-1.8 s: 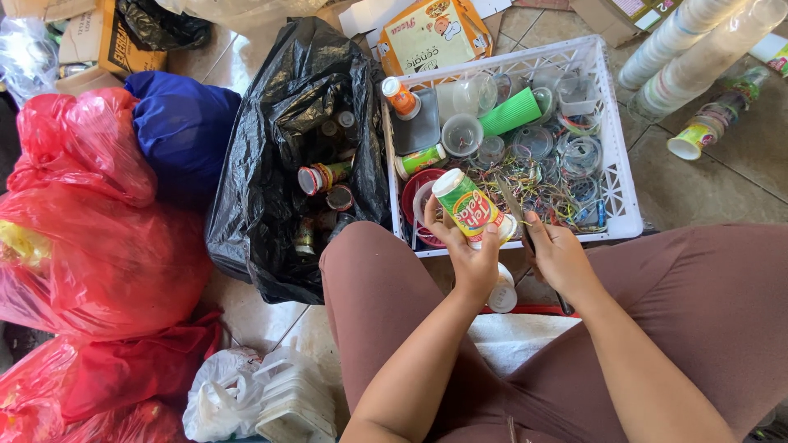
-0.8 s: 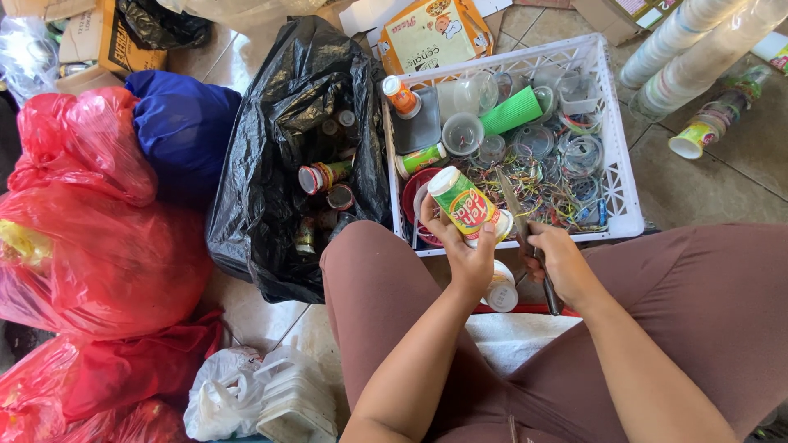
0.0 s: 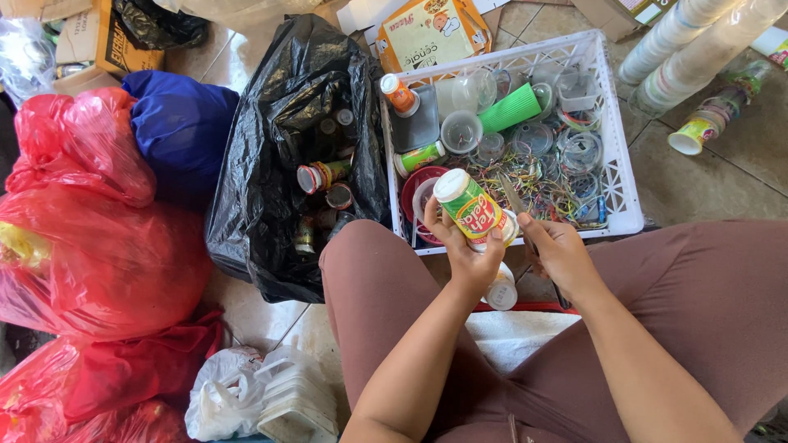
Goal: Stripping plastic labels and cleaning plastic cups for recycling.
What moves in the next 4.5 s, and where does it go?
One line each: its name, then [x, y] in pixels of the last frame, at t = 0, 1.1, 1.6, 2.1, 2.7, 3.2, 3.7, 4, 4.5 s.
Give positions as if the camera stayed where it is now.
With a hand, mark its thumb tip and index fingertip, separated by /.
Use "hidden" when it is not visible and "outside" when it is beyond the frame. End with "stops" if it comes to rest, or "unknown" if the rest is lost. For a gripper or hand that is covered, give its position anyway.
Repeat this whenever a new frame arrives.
steel kitchen knife: [531, 233] [536, 219] [532, 224] [551, 228] [548, 228] [537, 216] [533, 209] [544, 210] [519, 216]
green and yellow Teh Gelas cup: [474, 207] [442, 192] [479, 205] [520, 239] [515, 234] [480, 206] [486, 209] [495, 204] [455, 198]
left hand: [499, 230]/[431, 197] [467, 207]/[402, 188] [497, 230]/[444, 182] [531, 268]/[492, 215] [527, 267]/[487, 211] [507, 225]/[437, 180] [508, 221]/[452, 186] [514, 220]/[479, 183] [478, 211]/[436, 190]
right hand: [523, 213]/[539, 256] [575, 191]/[564, 173] [553, 203]/[533, 250] [580, 202]/[555, 248] [565, 199]/[540, 242] [542, 221]/[536, 212] [533, 220]/[535, 203] [539, 211]/[548, 193] [521, 221]/[516, 207]

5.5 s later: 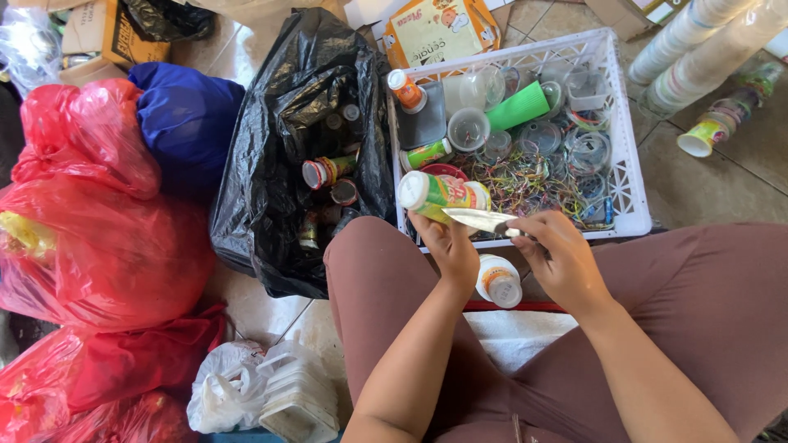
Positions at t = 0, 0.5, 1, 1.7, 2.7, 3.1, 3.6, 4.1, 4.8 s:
steel kitchen knife: [507, 225] [507, 226] [510, 221] [507, 210] [562, 191] [564, 192] [588, 186] [542, 210] [512, 245]
green and yellow Teh Gelas cup: [443, 197] [436, 205] [451, 204] [450, 195] [495, 209] [507, 213] [481, 196] [484, 189] [501, 208]
left hand: [452, 216]/[420, 192] [448, 222]/[407, 199] [462, 223]/[430, 189] [460, 215]/[428, 181] [499, 230]/[482, 183] [512, 235]/[499, 189] [468, 207]/[480, 186] [458, 190]/[487, 186] [475, 210]/[500, 195]
right hand: [514, 236]/[507, 219] [513, 238]/[506, 222] [519, 231]/[510, 217] [518, 223]/[512, 215] [523, 225]/[547, 184] [532, 217]/[543, 191] [546, 202]/[564, 179] [554, 204]/[545, 218] [525, 242]/[515, 243]

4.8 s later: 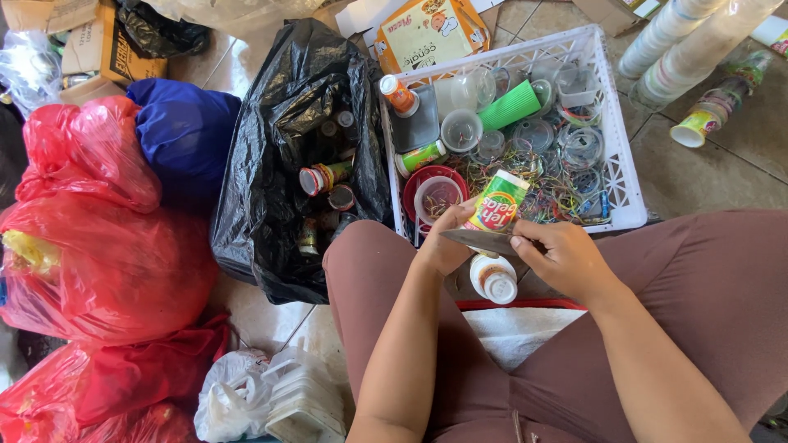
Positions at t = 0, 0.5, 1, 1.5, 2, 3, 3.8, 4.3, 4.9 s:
steel kitchen knife: [507, 244] [506, 246] [507, 247] [508, 249] [508, 247] [506, 248] [507, 234] [517, 220] [575, 194]
green and yellow Teh Gelas cup: [496, 207] [495, 206] [498, 206] [508, 217] [508, 220] [510, 225] [506, 217] [505, 214] [477, 193]
left hand: [470, 209]/[495, 193] [467, 209]/[493, 194] [473, 209]/[499, 197] [484, 215]/[503, 207] [484, 216]/[503, 209] [489, 219]/[507, 209] [488, 207]/[502, 222] [486, 207]/[499, 217] [457, 188]/[482, 194]
right hand: [520, 240]/[510, 241] [521, 244]/[500, 242] [521, 246]/[502, 242] [524, 247]/[506, 236] [524, 244]/[503, 234] [515, 243]/[504, 239] [499, 245]/[513, 244] [504, 231]/[514, 237] [537, 193]/[564, 185]

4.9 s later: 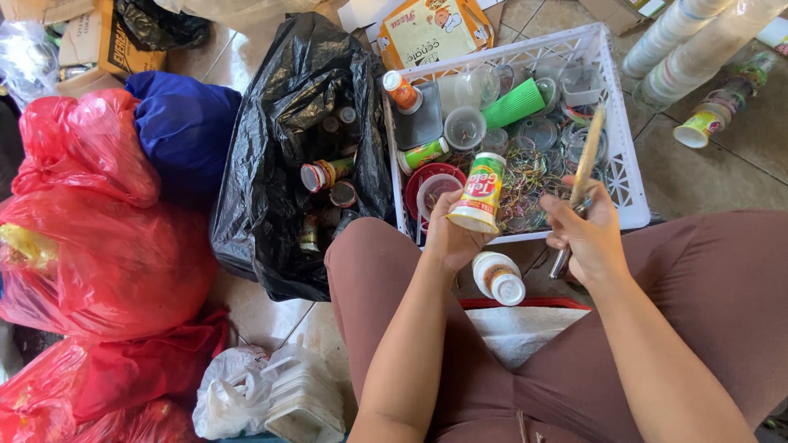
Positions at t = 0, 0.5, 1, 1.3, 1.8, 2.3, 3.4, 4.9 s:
steel kitchen knife: [579, 194] [580, 197] [580, 205] [580, 208] [585, 206] [573, 206] [579, 198] [579, 224]
green and yellow Teh Gelas cup: [480, 193] [482, 195] [498, 298] [503, 298] [510, 297] stops
white cup with green print: [309, 233] [309, 233] [309, 233] [309, 233] [309, 233] [309, 233] [326, 242] [492, 237]
left hand: [459, 187]/[484, 194] [483, 221]/[469, 169] [509, 326]/[501, 271] [499, 320]/[501, 254] [494, 321]/[475, 253] [355, 327]/[350, 310] [340, 247]/[333, 243] [488, 275]/[492, 277]
right hand: [541, 194]/[567, 185] [548, 211]/[577, 175] [580, 193]/[557, 198] [542, 216]/[563, 194] [554, 223]/[572, 187] [546, 225]/[553, 192] [556, 214]/[557, 191] [552, 246]/[552, 202]

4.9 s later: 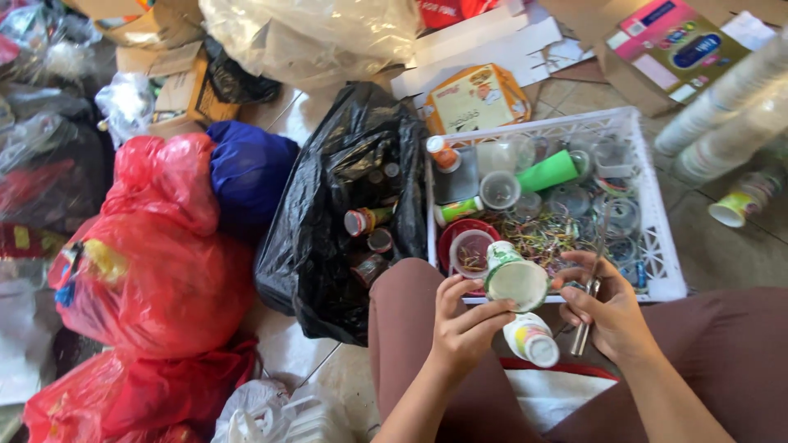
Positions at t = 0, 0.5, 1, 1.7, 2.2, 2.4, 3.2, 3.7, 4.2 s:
steel kitchen knife: [593, 277] [619, 273] [573, 231] [582, 197] [640, 161] [614, 185] [631, 212] [633, 222] outside
white cup with green print: [512, 277] [538, 281] [589, 191] [594, 157] [592, 189] [688, 157] [552, 241] [549, 244] [515, 243]
left hand: [508, 312]/[512, 314] [529, 320]/[533, 320] [431, 263]/[431, 251] [415, 261]/[414, 250] [417, 261]/[416, 250] [417, 260]/[417, 250] [492, 258]/[517, 259] [518, 231]/[561, 233] [475, 230]/[531, 234]
right hand: [568, 295]/[568, 255] [575, 296]/[588, 257] [583, 245]/[571, 208] [584, 208]/[574, 185] [616, 180]/[644, 153] [634, 198]/[629, 172] [594, 241]/[620, 226] [591, 254]/[615, 237] [776, 284]/outside

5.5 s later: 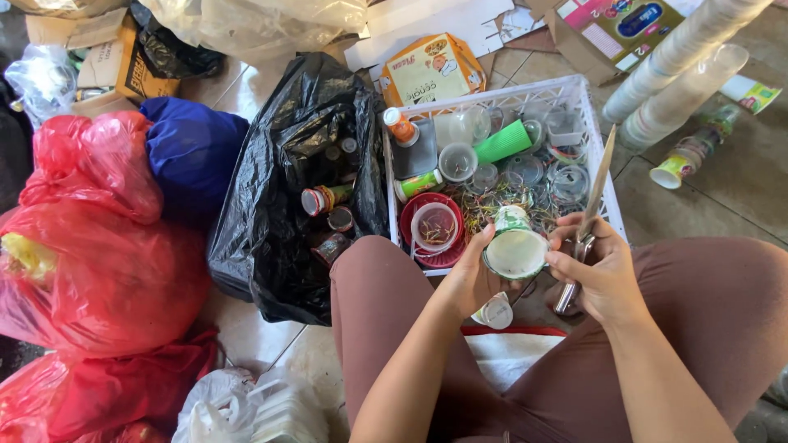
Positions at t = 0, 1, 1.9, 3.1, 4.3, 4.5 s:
steel kitchen knife: [587, 224] [570, 242] [563, 237] [535, 253] [521, 266] [527, 270]
white cup with green print: [513, 244] [508, 243] [507, 241] [501, 225] [457, 205] [447, 205]
left hand: [488, 218]/[523, 236] [493, 236]/[493, 215] [488, 228]/[495, 214] [480, 224]/[479, 210] [455, 226]/[421, 203] [445, 224]/[413, 203]
right hand: [544, 258]/[560, 222] [539, 270]/[550, 237] [544, 253]/[539, 239] [541, 253]/[531, 216] [528, 267]/[512, 235] [532, 271]/[513, 246]

